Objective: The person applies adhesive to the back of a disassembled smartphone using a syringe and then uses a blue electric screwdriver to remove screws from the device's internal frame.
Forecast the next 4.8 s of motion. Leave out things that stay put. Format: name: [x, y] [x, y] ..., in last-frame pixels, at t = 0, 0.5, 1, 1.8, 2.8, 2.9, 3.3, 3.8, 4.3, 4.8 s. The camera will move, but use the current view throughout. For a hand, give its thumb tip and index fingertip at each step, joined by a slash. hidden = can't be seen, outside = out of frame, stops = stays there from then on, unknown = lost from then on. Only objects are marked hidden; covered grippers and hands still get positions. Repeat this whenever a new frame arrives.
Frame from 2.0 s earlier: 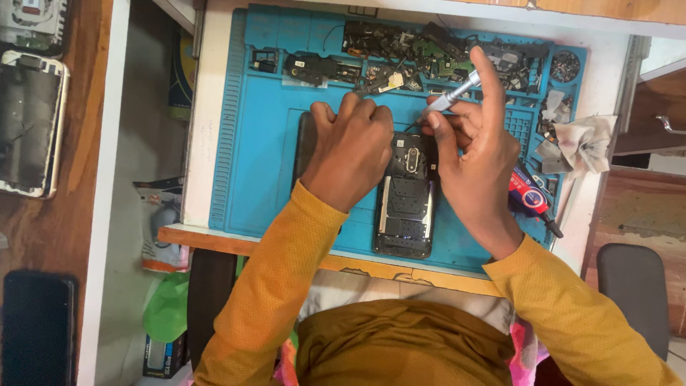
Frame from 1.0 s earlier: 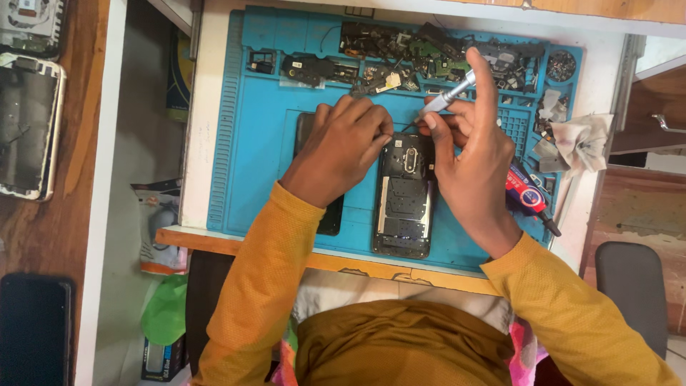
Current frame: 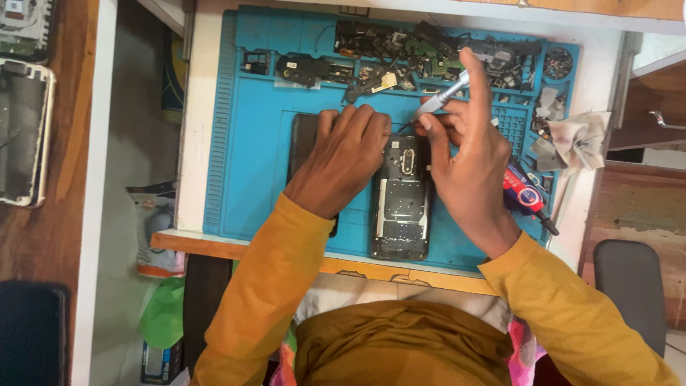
silver-blue precision screwdriver: [442, 98] [429, 105] [440, 101] [482, 115] [464, 126] [461, 129] [466, 126] [483, 116] [506, 105] [514, 103]
left hand: [384, 139]/[381, 134] [381, 137]/[380, 135] [324, 170]/[319, 157] [392, 176]/[391, 155] [432, 163]/[428, 132] [432, 163]/[428, 132] [432, 162]/[431, 133] [433, 160]/[429, 135] [432, 138]/[426, 139] [434, 155]/[424, 155]
right hand: [428, 115]/[472, 62] [391, 142]/[451, 64] [414, 123]/[471, 62] [473, 125]/[519, 81] [457, 135]/[481, 97] [501, 132]/[482, 95] [459, 136]/[481, 97] [466, 124]/[520, 75] [487, 116]/[557, 67] [494, 115]/[565, 64]

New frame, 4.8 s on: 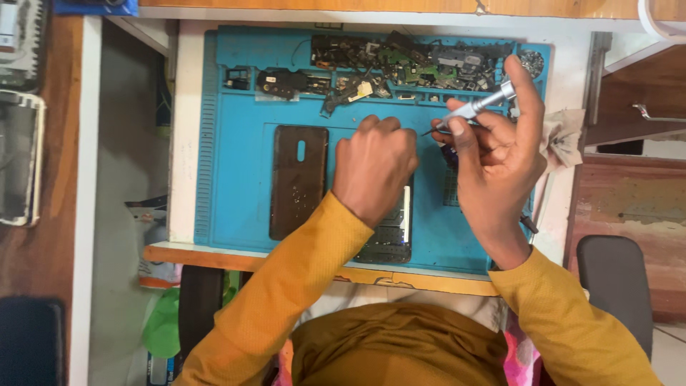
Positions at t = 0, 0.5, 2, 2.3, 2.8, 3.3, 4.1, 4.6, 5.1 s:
silver-blue precision screwdriver: [474, 108] [476, 107] [463, 123] [443, 133] [443, 169] [441, 156] [451, 185] [448, 189] [428, 209]
opened smartphone with exposed internal frame: [386, 202] [386, 202] [386, 202] [386, 202] [402, 199] [384, 174] [387, 168] stops
left hand: [409, 159]/[399, 161] [408, 159]/[406, 156] [295, 177]/[307, 164] [287, 201]/[290, 192] [279, 195]/[287, 178] [316, 215]/[309, 196] [401, 237]/[401, 192] stops
right hand: [457, 120]/[517, 69] [455, 118]/[515, 70] [446, 130]/[480, 81] [427, 151]/[432, 98] [419, 270]/[405, 171] [407, 246]/[391, 164] [446, 191]/[470, 145] [448, 197]/[462, 148] [416, 223]/[433, 192]

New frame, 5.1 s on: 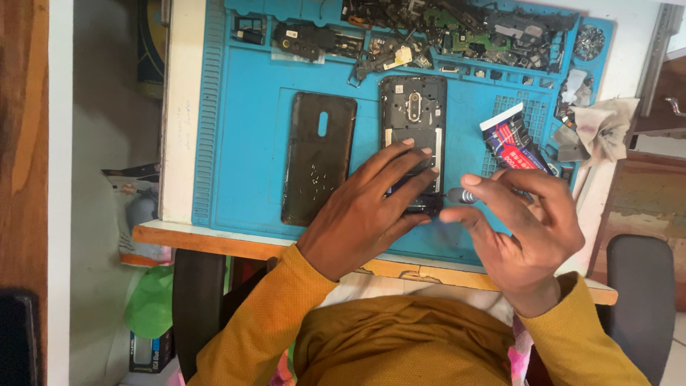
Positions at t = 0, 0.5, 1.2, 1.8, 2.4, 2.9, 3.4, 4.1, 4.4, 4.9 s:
silver-blue precision screwdriver: [463, 196] [471, 199] [474, 195] [473, 196] [473, 195] [501, 181] [489, 181] [464, 202] [462, 224] [457, 221]
left hand: [425, 226]/[433, 174] [427, 227]/[432, 177] [426, 227]/[433, 175] [424, 228]/[434, 175] [424, 228]/[434, 175] [429, 228]/[432, 181] [406, 209]/[388, 199] [325, 173]/[309, 172] [324, 178]/[310, 177] [314, 168]/[311, 166]
right hand: [444, 211]/[474, 178] [472, 198]/[484, 170] [483, 193]/[493, 168] [480, 199]/[493, 176] [473, 198]/[495, 172] [485, 191]/[545, 141] [480, 191]/[516, 131] [455, 206]/[471, 176] [447, 236]/[461, 227] [453, 223]/[455, 228]

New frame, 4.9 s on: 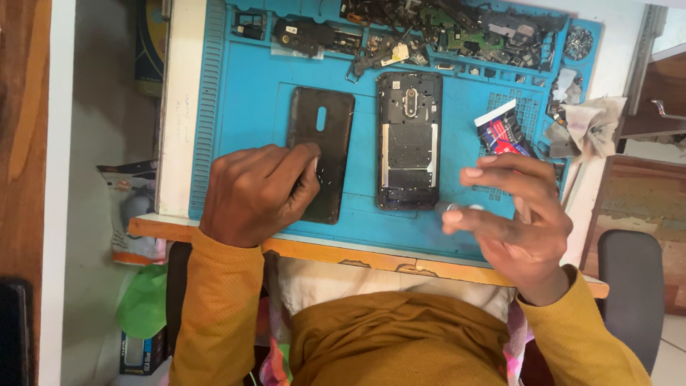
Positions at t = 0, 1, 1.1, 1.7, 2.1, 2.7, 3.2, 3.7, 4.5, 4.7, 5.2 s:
silver-blue precision screwdriver: [450, 212] [453, 210] [454, 206] [453, 201] [445, 203] [450, 201] [456, 195] [471, 184] [435, 206] [442, 204] [442, 202]
left hand: [311, 159]/[308, 157] [327, 161]/[314, 156] [346, 172]/[335, 165] [420, 218]/[419, 185] [429, 209]/[432, 195] [426, 212]/[424, 196] [419, 211]/[424, 198] [351, 156]/[327, 165] [315, 141]/[287, 165] [300, 127]/[278, 152] [298, 126]/[287, 131]
right hand: [447, 215]/[448, 218] [453, 219]/[460, 201] [478, 191]/[459, 190] [468, 194]/[459, 175] [485, 192]/[454, 173] [460, 199]/[458, 182] [447, 202]/[478, 167] [463, 195]/[501, 143] [462, 207]/[441, 196] [481, 195]/[456, 176] [478, 194]/[457, 173]

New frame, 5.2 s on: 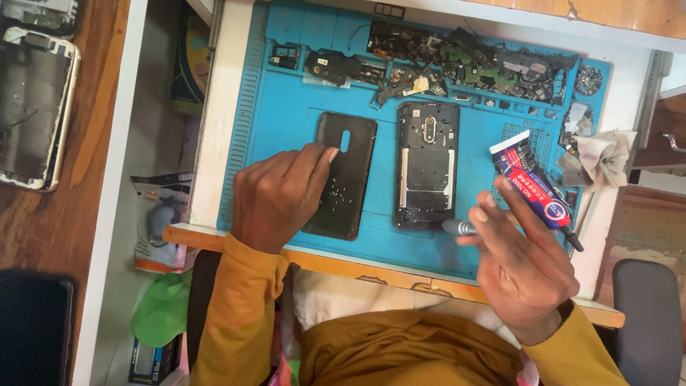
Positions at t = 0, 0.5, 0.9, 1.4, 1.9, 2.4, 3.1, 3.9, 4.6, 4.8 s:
silver-blue precision screwdriver: [461, 227] [465, 228] [468, 227] [467, 229] [480, 217] [480, 211] [475, 213] [463, 225] [483, 216] [490, 207]
left hand: [329, 151]/[318, 155] [352, 185]/[365, 170] [429, 241]/[427, 218] [423, 237]/[427, 207] [429, 243]/[423, 215] [421, 235]/[419, 216] [417, 235]/[418, 214] [410, 237]/[422, 212] [423, 237]/[419, 219] [427, 240]/[417, 221]
right hand: [496, 221]/[477, 201] [503, 221]/[484, 205] [481, 226]/[482, 207] [508, 222]/[486, 205] [475, 227]/[507, 187] [481, 222]/[506, 177] [475, 220]/[497, 179] [469, 228]/[477, 205] [474, 224]/[506, 180] [482, 221]/[523, 170]

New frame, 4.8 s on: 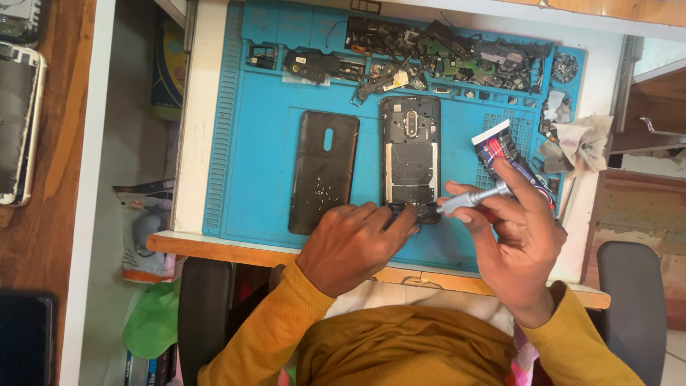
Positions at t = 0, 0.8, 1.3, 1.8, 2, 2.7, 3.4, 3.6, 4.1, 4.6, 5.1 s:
silver-blue precision screwdriver: [472, 198] [462, 192] [443, 203] [444, 207] [448, 205] [448, 207] [453, 204] [451, 204] [451, 206] [482, 185] [466, 187]
left hand: [412, 235]/[401, 217] [332, 176]/[308, 193] [326, 180]/[300, 194] [342, 183]/[317, 198] [343, 182]/[320, 195] [331, 185]/[333, 174] [336, 191]/[327, 198] [342, 190]/[336, 187] [358, 206]/[340, 206] [382, 217]/[371, 206] [385, 218]/[369, 213]
right hand: [465, 213]/[502, 160] [458, 209]/[485, 158] [439, 213]/[455, 187] [485, 204]/[460, 182] [468, 206]/[466, 185] [479, 204]/[469, 177] [452, 211]/[474, 177] [482, 206]/[474, 176] [464, 206]/[466, 178] [473, 197]/[525, 142] [457, 201]/[498, 143]

